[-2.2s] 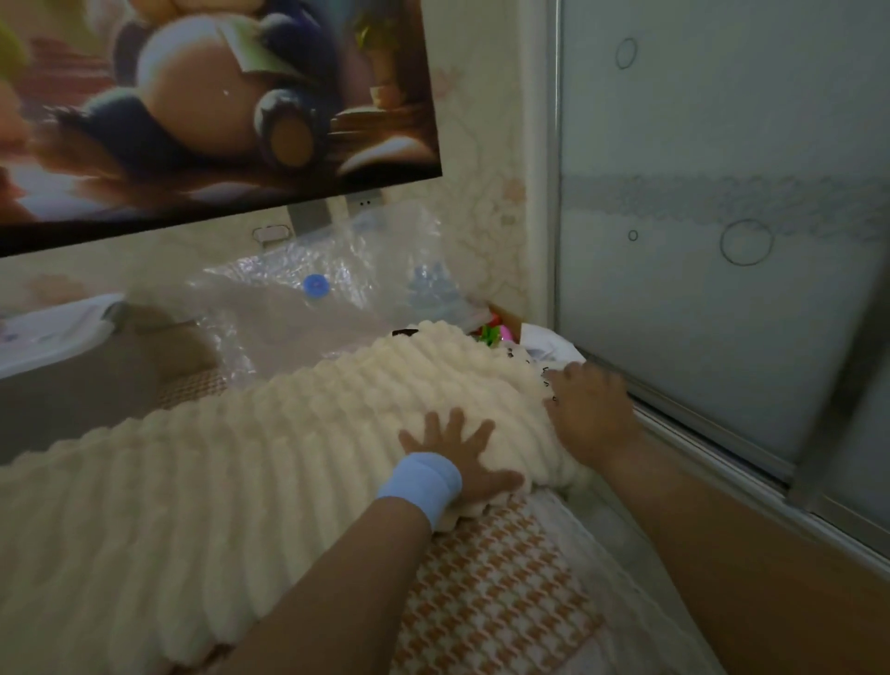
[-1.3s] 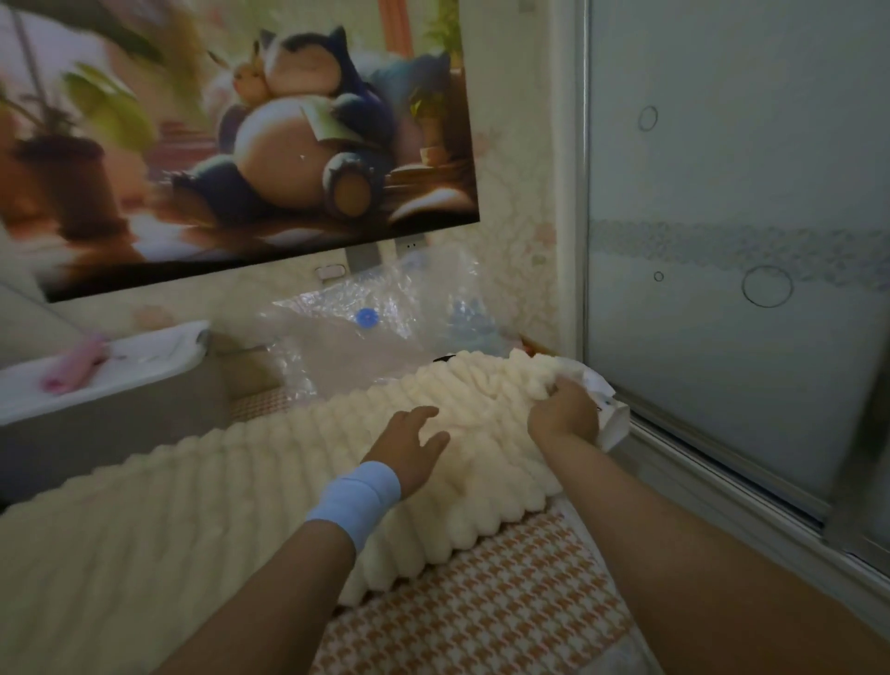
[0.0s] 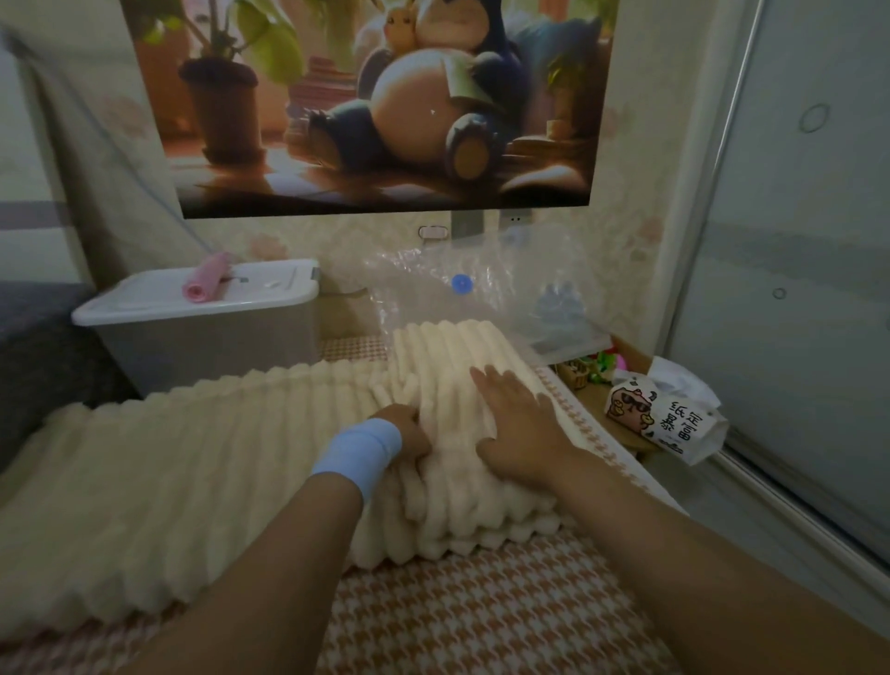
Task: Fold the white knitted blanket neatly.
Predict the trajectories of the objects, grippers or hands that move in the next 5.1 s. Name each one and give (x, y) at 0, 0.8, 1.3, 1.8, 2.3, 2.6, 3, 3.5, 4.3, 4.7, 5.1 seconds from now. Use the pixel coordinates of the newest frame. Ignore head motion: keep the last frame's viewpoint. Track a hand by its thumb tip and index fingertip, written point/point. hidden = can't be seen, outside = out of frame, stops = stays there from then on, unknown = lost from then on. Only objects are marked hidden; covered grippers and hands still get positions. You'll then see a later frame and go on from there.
white ribbed knitted blanket: (299, 452) (311, 461) (267, 480) (271, 479) (325, 476) (364, 503) (394, 494) (399, 492) (397, 505) (350, 498) (253, 513)
left hand: (427, 444)/(422, 416) (460, 465)/(450, 427) (270, 378)/(289, 367) (323, 447)/(306, 406) (367, 429)/(369, 385) (400, 511)/(397, 440) (390, 410)/(375, 354) (389, 399)/(385, 392) (404, 471)/(392, 434) (343, 526)/(344, 480) (242, 445)/(252, 412)
right hand: (481, 443)/(472, 369) (512, 427)/(550, 412) (305, 465)/(333, 378) (368, 428)/(388, 397) (419, 409)/(428, 387) (422, 478)/(475, 427) (392, 433)/(387, 351) (400, 433)/(409, 378) (465, 415)/(500, 418) (387, 423)/(388, 395) (244, 455)/(220, 433)

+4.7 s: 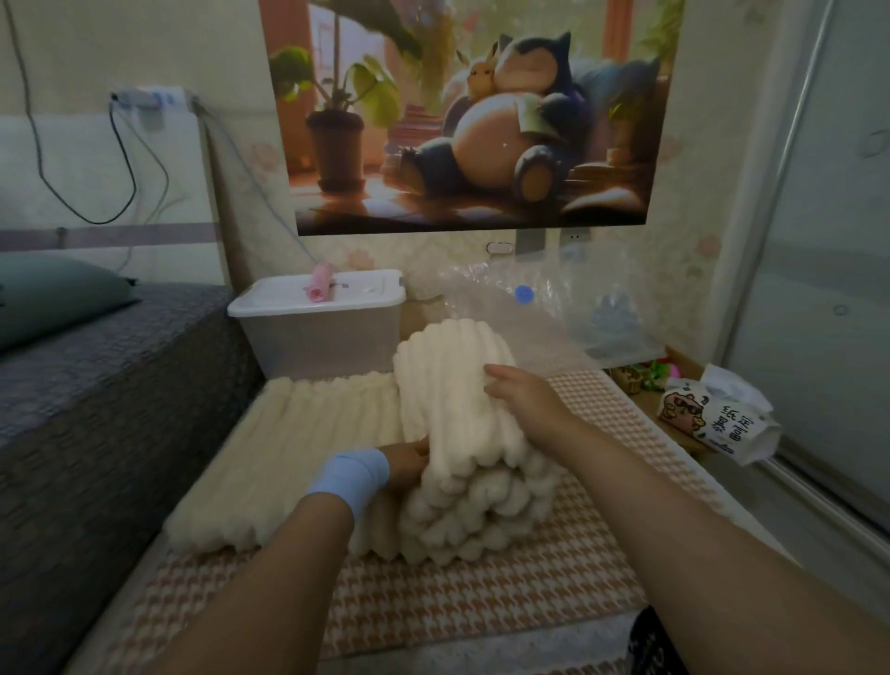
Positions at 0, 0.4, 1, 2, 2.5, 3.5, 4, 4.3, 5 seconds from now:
white ribbed knitted blanket: (452, 445) (386, 447) (440, 431) (478, 446) (475, 454) (480, 440) (409, 454) (417, 451) (403, 451)
left hand: (447, 465)/(442, 437) (382, 397)/(381, 379) (452, 385)/(415, 357) (470, 383)/(450, 347) (468, 399)/(441, 367) (478, 396)/(440, 371) (373, 378)/(368, 337) (412, 424)/(393, 389) (393, 384)/(373, 344)
right hand: (484, 388)/(481, 371) (383, 405)/(366, 389) (457, 359)/(464, 347) (470, 367)/(479, 325) (467, 384)/(463, 361) (506, 355)/(504, 368) (383, 424)/(386, 382) (431, 395)/(427, 362) (404, 368)/(417, 351)

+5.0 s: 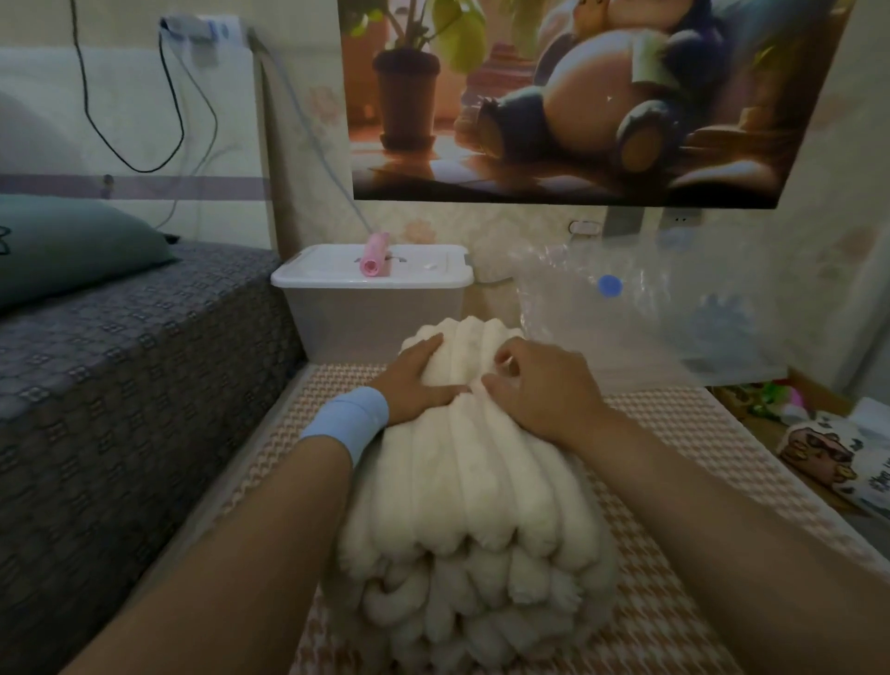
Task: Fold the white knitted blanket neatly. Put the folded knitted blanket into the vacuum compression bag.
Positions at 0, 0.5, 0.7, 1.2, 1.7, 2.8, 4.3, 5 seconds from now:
white ribbed knitted blanket: (470, 480) (462, 475) (473, 487) (469, 498) (478, 489) (734, 537) (723, 497) (723, 497)
clear vacuum bag with blue valve: (642, 309) (642, 309) (642, 309) (642, 309) (642, 309) (642, 309) (641, 300) (656, 323)
left hand: (462, 391)/(439, 336) (449, 419)/(420, 366) (459, 415)/(449, 351) (473, 510)/(433, 409) (487, 450)/(424, 393) (751, 508)/(682, 432) (559, 324)/(557, 306) (609, 310)/(548, 250)
right hand: (481, 374)/(496, 351) (452, 411)/(472, 365) (463, 411)/(490, 364) (465, 480)/(496, 416) (516, 425)/(549, 397) (727, 477)/(702, 448) (604, 354)/(595, 314) (673, 248)/(646, 239)

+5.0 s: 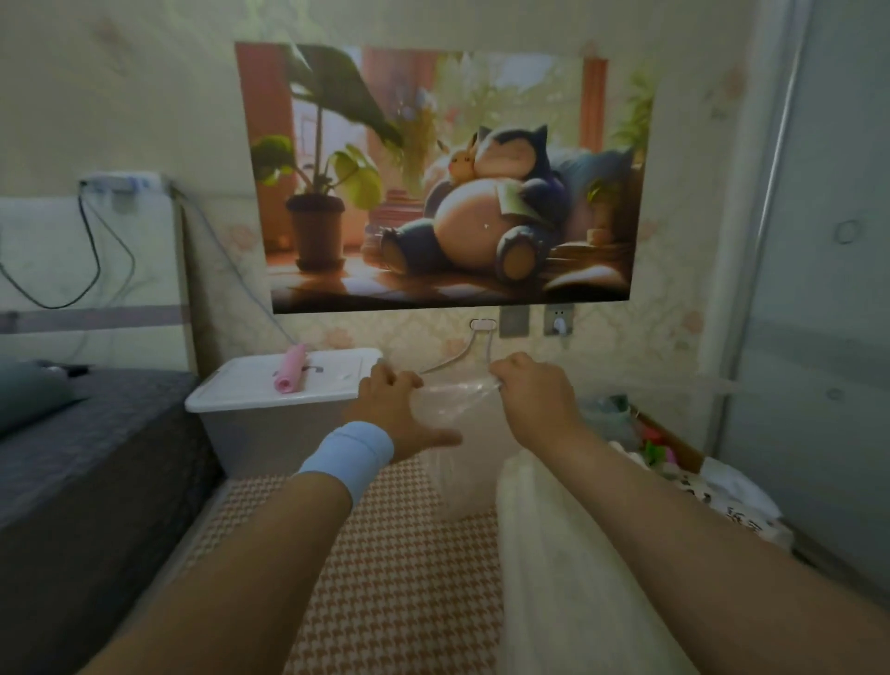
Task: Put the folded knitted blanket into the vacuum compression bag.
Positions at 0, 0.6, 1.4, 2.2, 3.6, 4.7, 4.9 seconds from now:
clear vacuum bag with blue valve: (521, 425) (510, 484) (451, 471) (408, 473) (257, 663) outside (270, 664)
left hand: (460, 435)/(419, 382) (414, 602)/(444, 550) (421, 464)/(442, 443) (349, 485)/(349, 478) outside/(387, 659) (333, 670)/(290, 576) (319, 659)/(303, 527)
right hand: (508, 378)/(491, 368) (535, 587)/(537, 577) (453, 466)/(447, 399) (435, 521)/(431, 468) (400, 574)/(358, 560) (382, 598)/(331, 541) (369, 574)/(331, 540)

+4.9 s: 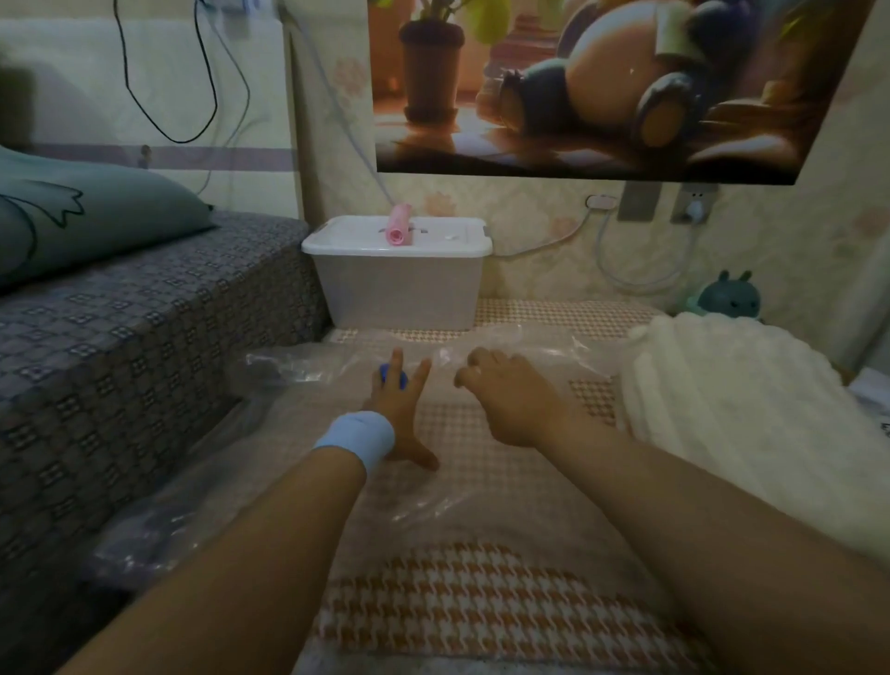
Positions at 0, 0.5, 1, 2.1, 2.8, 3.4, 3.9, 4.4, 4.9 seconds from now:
clear vacuum bag with blue valve: (403, 459) (407, 455) (413, 465) (411, 425) (403, 432) (394, 438) (396, 448) (497, 433) (547, 455)
left hand: (442, 467)/(425, 358) (455, 492)/(453, 442) (398, 458)/(374, 425) (329, 446)/(331, 407) (632, 393)/(615, 339) (608, 330)/(587, 357) (605, 357)/(622, 332) (699, 399)/(657, 356) (717, 418)/(665, 380)
right hand: (489, 408)/(453, 372) (475, 479)/(500, 428) (444, 417)/(443, 409) (443, 453)/(460, 417) (676, 347)/(696, 319) (645, 402)/(611, 406) (612, 311)/(591, 318) (767, 342)/(763, 298) (853, 380)/(791, 318)

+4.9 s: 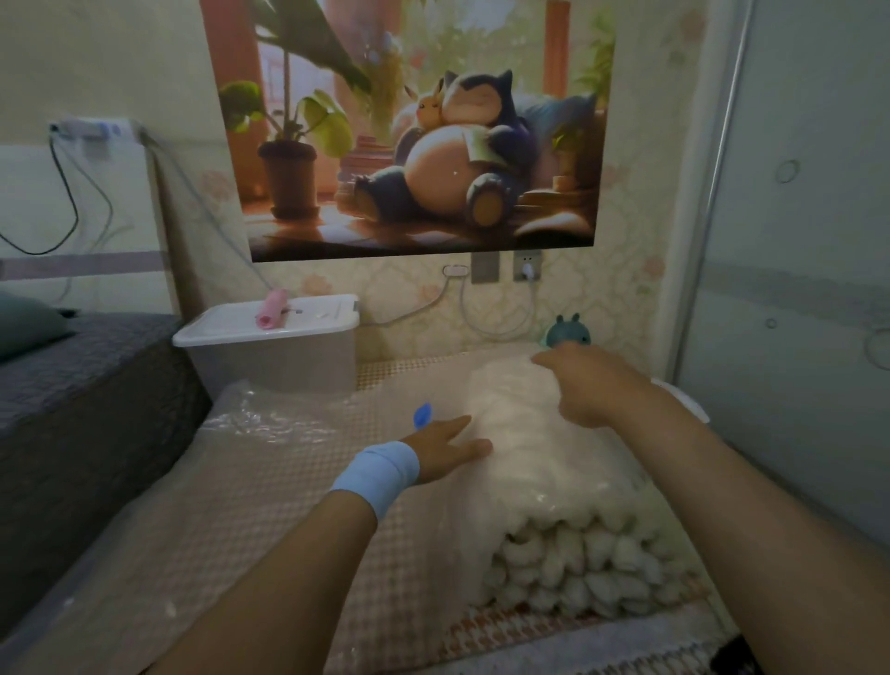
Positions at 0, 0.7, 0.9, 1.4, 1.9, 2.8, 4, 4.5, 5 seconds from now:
clear vacuum bag with blue valve: (375, 494) (352, 508) (362, 501) (329, 494) (293, 459) (225, 451) (161, 377) (164, 375) (155, 357)
left hand: (490, 438)/(470, 415) (219, 504)/(226, 466) (184, 512)/(171, 473) (166, 473)/(209, 467) (139, 374)/(156, 349) (88, 387)/(100, 330) (105, 362)/(75, 332) (236, 313)/(245, 286) (240, 308)/(264, 288)
right hand: (565, 396)/(533, 357) (330, 504)/(305, 465) (289, 555)/(289, 494) (270, 440)/(231, 371) (249, 328)/(248, 329) (239, 436)/(250, 369) (208, 305)/(187, 262) (295, 359)/(294, 361) (292, 327)/(283, 311)

